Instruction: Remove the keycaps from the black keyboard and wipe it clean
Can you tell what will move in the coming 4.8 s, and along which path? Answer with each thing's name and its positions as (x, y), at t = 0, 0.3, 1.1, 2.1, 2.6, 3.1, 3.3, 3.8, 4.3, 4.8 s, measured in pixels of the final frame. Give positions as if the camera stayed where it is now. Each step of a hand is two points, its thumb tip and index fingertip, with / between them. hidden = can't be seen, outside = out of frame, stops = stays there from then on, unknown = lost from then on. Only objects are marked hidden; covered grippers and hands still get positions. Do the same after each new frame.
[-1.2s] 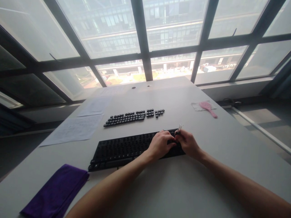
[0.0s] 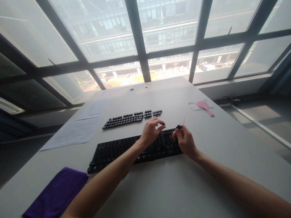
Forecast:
black-handled wire keycap puller: (179, 128) (178, 128) (182, 125) (175, 135) (177, 134) (181, 132) (182, 130) stops
black keycap: (164, 125) (159, 117) hidden (157, 117) (157, 117) (157, 117) (157, 117) (157, 117) hidden hidden
black keycap: hidden hidden hidden hidden (175, 141) (176, 138) (176, 138) (177, 138) (163, 116) (161, 116)
left hand: (166, 127)/(165, 126) (161, 119)/(160, 119) (160, 115)/(161, 114) (170, 141)/(174, 140) (175, 144)/(176, 141) (177, 141)/(177, 140) (177, 142)/(176, 136) (175, 141)/(179, 139) (164, 117)/(165, 116) (162, 117)/(161, 118)
right hand: (176, 130)/(176, 134) (175, 130)/(175, 135) (180, 126)/(178, 131) (175, 137)/(175, 140) (177, 136)/(177, 140) (178, 134)/(178, 137) (179, 133)/(179, 136) (179, 132)/(180, 136) stops

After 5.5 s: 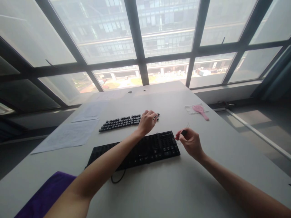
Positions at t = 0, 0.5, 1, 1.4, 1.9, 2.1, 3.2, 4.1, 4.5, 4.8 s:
black-handled wire keycap puller: (184, 133) (177, 142) (177, 142) (176, 122) (165, 120) (164, 120) (165, 120) (168, 115) (170, 111) (150, 126)
black keycap: hidden (169, 146) (169, 145) (170, 120) (161, 120) stops
left hand: (156, 118)/(158, 118) (169, 154)/(170, 145) (170, 156)/(170, 146) (170, 156)/(169, 147) (170, 156)/(169, 146) (170, 156)/(169, 145) (170, 156)/(169, 145) (170, 156)/(170, 145) (137, 148)/(142, 140) (84, 157)/(91, 153)
right hand: (180, 135)/(179, 135) (171, 141)/(177, 146) (173, 142)/(177, 145) (171, 122)/(175, 128) (160, 122)/(165, 122) (160, 122)/(165, 122) (162, 121)/(161, 120) (164, 115)/(164, 114) (167, 113)/(165, 116) (144, 128)/(143, 129)

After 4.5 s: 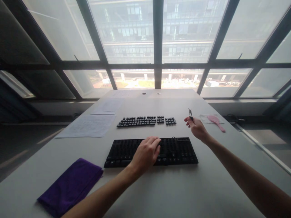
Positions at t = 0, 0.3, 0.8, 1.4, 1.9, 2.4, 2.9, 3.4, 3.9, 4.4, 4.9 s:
black-handled wire keycap puller: (191, 116) (173, 127) (135, 141) (132, 143) (132, 142) (132, 143) (132, 143) (132, 143) (129, 148) stops
black keycap: (107, 163) (107, 163) (109, 166) (111, 168) (111, 167) (111, 164) (111, 163) (111, 157) (110, 153) (117, 136) (119, 132)
left hand: (160, 146)/(163, 140) (109, 147)/(113, 144) (113, 168)/(114, 161) (112, 167)/(117, 165) (112, 165)/(116, 164) (112, 163)/(115, 162) (111, 163)/(115, 162) (110, 159)/(113, 157) (109, 154)/(116, 152) (118, 136)/(117, 134) (119, 132)/(119, 132)
right hand: (188, 118)/(185, 121) (168, 128)/(165, 129) (130, 145)/(130, 145) (128, 145)/(128, 146) (127, 145)/(128, 147) (127, 145)/(128, 148) (128, 145)/(128, 148) (128, 145)/(128, 148) (125, 150)/(124, 152) stops

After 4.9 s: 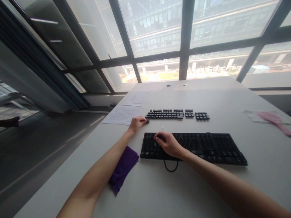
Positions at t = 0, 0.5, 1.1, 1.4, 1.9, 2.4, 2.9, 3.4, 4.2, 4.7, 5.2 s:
black-handled wire keycap puller: (160, 136) (160, 136) (161, 135) (160, 137) (155, 140) (149, 146) (155, 144) (156, 140) (158, 136) stops
black keycap: hidden hidden hidden hidden hidden hidden (149, 151) (148, 145) (145, 124) (145, 123) (148, 120)
left hand: (147, 121)/(147, 122) (145, 120)/(146, 120) (143, 117)/(143, 118) (144, 127)/(145, 126) (146, 147)/(150, 147) (148, 148)/(150, 151) (154, 152)/(154, 149) (151, 148)/(150, 142) (146, 124)/(146, 122) (147, 124)/(147, 121) (150, 122)/(150, 121)
right hand: (156, 138)/(155, 140) (156, 138)/(155, 140) (157, 137)/(155, 138) (156, 138)/(153, 139) (152, 143)/(150, 144) (148, 148)/(148, 153) (151, 146)/(150, 147) (151, 143)/(150, 145) (154, 139)/(155, 142) stops

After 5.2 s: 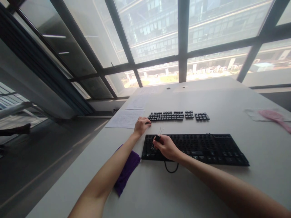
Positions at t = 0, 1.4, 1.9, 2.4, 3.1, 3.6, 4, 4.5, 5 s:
black-handled wire keycap puller: (158, 139) (159, 137) (155, 143) (155, 144) (159, 141) (161, 138) (164, 134) stops
black keycap: hidden hidden hidden hidden (155, 148) (156, 145) (150, 134) (152, 122) (153, 122)
left hand: (151, 124)/(151, 123) (143, 120)/(141, 117) (151, 144)/(154, 143) (151, 151)/(154, 151) (158, 150)/(158, 152) (158, 149)/(158, 144) (152, 135)/(151, 132) (155, 124)/(154, 123) (155, 124)/(154, 123)
right hand: (154, 142)/(154, 145) (155, 140)/(154, 142) (154, 147)/(155, 151) (154, 147)/(154, 150) (156, 146)/(157, 149) (157, 141)/(157, 144) (158, 136)/(159, 140) stops

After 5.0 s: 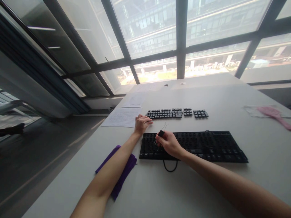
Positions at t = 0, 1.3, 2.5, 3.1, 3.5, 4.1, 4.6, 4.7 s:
black-handled wire keycap puller: (161, 133) (165, 130) (155, 146) (163, 142) (163, 137) (166, 133) stops
black keycap: hidden hidden hidden (159, 148) (159, 146) (153, 122) (153, 120) (153, 119)
left hand: (153, 122)/(152, 121) (145, 116)/(145, 115) (151, 146)/(156, 146) (162, 150)/(161, 149) (161, 150)/(162, 146) (155, 123)/(155, 122) stops
right hand: (156, 137)/(157, 140) (162, 129)/(160, 134) (154, 149)/(155, 153) (159, 144)/(158, 146) (160, 140)/(161, 145) (161, 135)/(162, 141) stops

